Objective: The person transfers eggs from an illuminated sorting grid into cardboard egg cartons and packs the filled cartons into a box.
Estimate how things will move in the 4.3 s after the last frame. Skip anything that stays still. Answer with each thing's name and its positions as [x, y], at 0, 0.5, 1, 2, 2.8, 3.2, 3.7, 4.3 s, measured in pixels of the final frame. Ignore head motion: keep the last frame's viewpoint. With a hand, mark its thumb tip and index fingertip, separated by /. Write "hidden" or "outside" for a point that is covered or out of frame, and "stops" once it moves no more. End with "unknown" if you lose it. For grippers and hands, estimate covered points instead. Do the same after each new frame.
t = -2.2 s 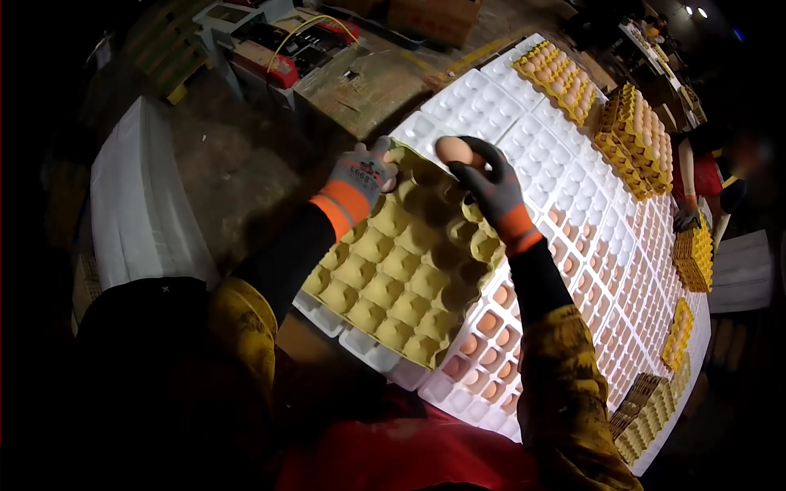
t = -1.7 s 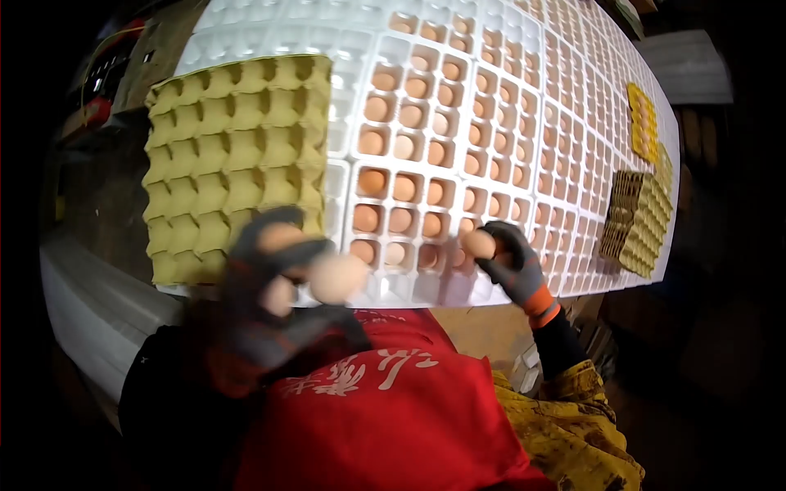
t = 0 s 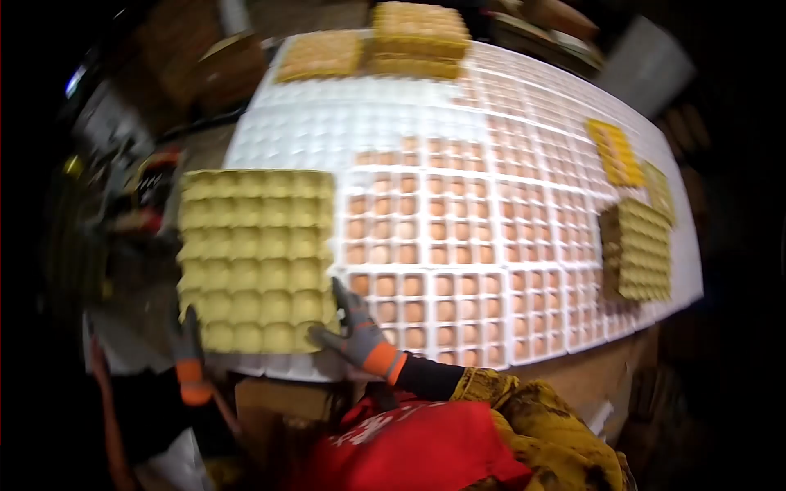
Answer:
olive cardboard egg tray: [258, 260] [672, 216] [637, 248] [645, 251] stops
olive cardboard egg tray: hidden [267, 283] [267, 283] [267, 283] [379, 271] [450, 265] stops
handful of brown eggs: hidden hidden hidden hidden hidden hidden [459, 309] [372, 117]
left hand: [193, 311]/[185, 296] [466, 330]/[463, 309] [495, 361]/[484, 339] [197, 313]/[188, 309] [307, 295]/[298, 283] [400, 279]/[387, 265] [473, 319]/[477, 301] [377, 102]/[379, 104]
right hand: [320, 328]/[342, 279] [693, 279]/[695, 268] [669, 280]/[671, 268] [440, 268]/[428, 252] [449, 276]/[448, 267] [519, 265]/[520, 256] [500, 317]/[499, 295] [429, 383]/[421, 376]

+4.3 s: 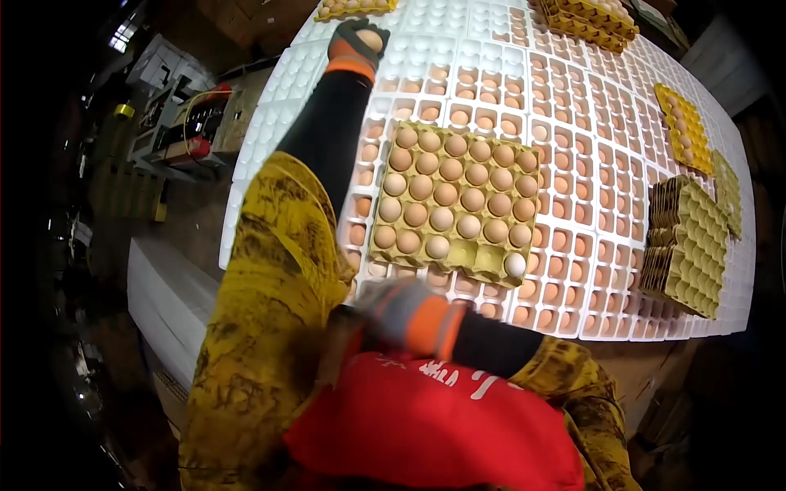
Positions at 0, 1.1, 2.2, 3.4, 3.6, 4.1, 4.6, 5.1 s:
handful of brown eggs: hidden [455, 215] [423, 53] hidden hidden hidden hidden hidden
handful of brown eggs: hidden [560, 242] [487, 55] hidden hidden hidden hidden hidden
handful of brown eggs: hidden hidden hidden [432, 224] [432, 224] [411, 216] [415, 185] [472, 180]
handful of brown eggs: hidden hidden hidden [514, 201] [514, 201] [526, 205] [542, 182] [539, 121]
left hand: [373, 26]/[376, 28] [478, 224]/[486, 203] [437, 56]/[431, 44] [408, 230]/[420, 196] [423, 258]/[438, 222] [416, 218]/[420, 205] [424, 181]/[440, 166] [461, 189]/[464, 169]
right hand: [377, 316]/[374, 307] [550, 254]/[554, 230] [475, 51]/[480, 47] [555, 198]/[556, 177] [528, 210]/[526, 185] [523, 205]/[524, 191] [536, 189]/[543, 161] [535, 114]/[530, 111]

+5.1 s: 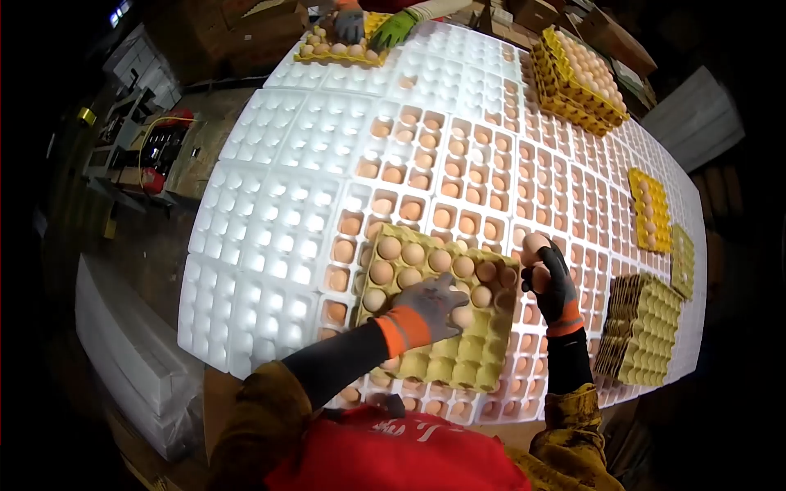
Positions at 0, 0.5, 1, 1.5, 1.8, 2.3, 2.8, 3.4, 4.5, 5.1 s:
handful of brown eggs: [459, 307] [298, 140] [328, 127] [329, 126] [329, 126] hidden hidden hidden hidden hidden
handful of brown eggs: [536, 258] [357, 128] [364, 135] hidden hidden hidden hidden hidden hidden hidden
handful of brown eggs: hidden hidden hidden hidden hidden [380, 348] [356, 345] [391, 317] [260, 143] [248, 127]
handful of brown eggs: hidden hidden hidden hidden hidden [474, 298] [515, 321] [526, 288] [325, 155] [309, 158]
left hand: [449, 320]/[453, 297] [305, 147]/[292, 128] [326, 114]/[333, 98] [351, 134]/[357, 116] [322, 198]/[321, 174] [382, 385]/[394, 361] [370, 350]/[373, 330] [405, 332]/[413, 294] [275, 144]/[274, 130] [252, 123]/[250, 111]
right hand: [536, 254]/[527, 241] [345, 137]/[359, 121] [362, 122]/[357, 119] [388, 150]/[380, 133] [490, 205]/[489, 185] [472, 346]/[475, 324] [513, 312]/[511, 289] [522, 294]/[527, 265] [320, 155]/[325, 147] [307, 139]/[306, 124]

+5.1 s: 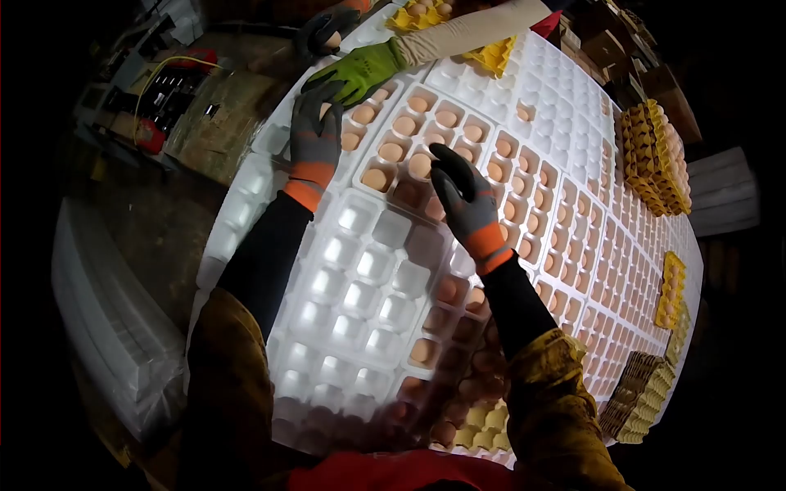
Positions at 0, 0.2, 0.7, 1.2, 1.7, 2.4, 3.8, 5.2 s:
handful of brown eggs: [324, 113] [332, 132] hidden hidden hidden hidden hidden hidden
handful of brown eggs: hidden hidden [507, 391] [501, 390] [520, 368] [390, 287] [336, 208] [336, 208]
handful of brown eggs: hidden hidden [561, 377] [585, 379] [587, 372] [515, 308] [408, 253] [408, 253]
handful of brown eggs: hidden hidden hidden hidden hidden hidden [466, 405] [476, 345]
left hand: [332, 109]/[333, 89] [338, 129]/[344, 113] [467, 427]/[492, 396] [510, 410]/[512, 382] [537, 379]/[544, 348] [409, 312]/[406, 278] [241, 227]/[221, 204] [480, 375]/[497, 357]
right hand: [435, 177]/[435, 150] [503, 270]/[503, 236] [558, 398]/[567, 378] [590, 386]/[591, 367] [591, 383]/[597, 359] [519, 332]/[531, 303] [548, 373]/[556, 352] [532, 371]/[543, 345]

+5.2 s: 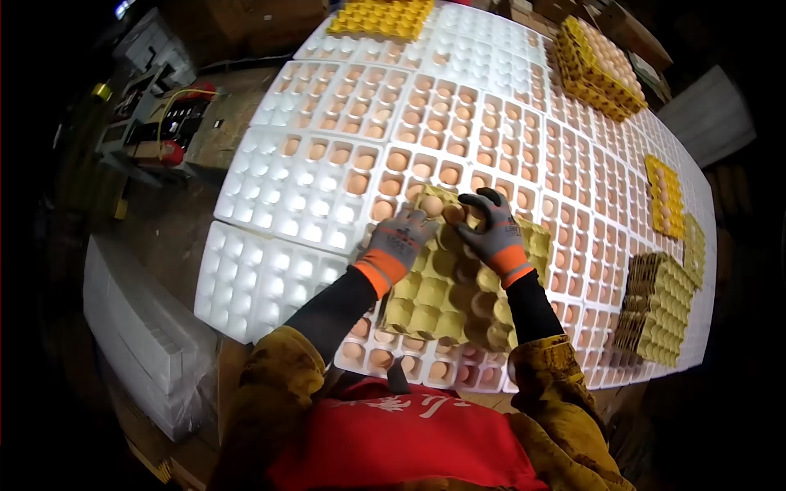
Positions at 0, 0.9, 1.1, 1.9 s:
handful of brown eggs: [415, 221] [303, 179] [306, 185] [306, 185]
handful of brown eggs: [462, 215] [319, 175] [312, 179] [325, 199]
brown egg: [431, 205] [431, 205] [431, 205] [345, 225]
left hand: [419, 242]/[429, 221] [300, 169]/[303, 149] [272, 183]/[272, 166] [314, 273]/[292, 242]
right hand: [466, 229]/[467, 201] [325, 169]/[321, 162] [314, 188]/[306, 168] [345, 231]/[342, 211]

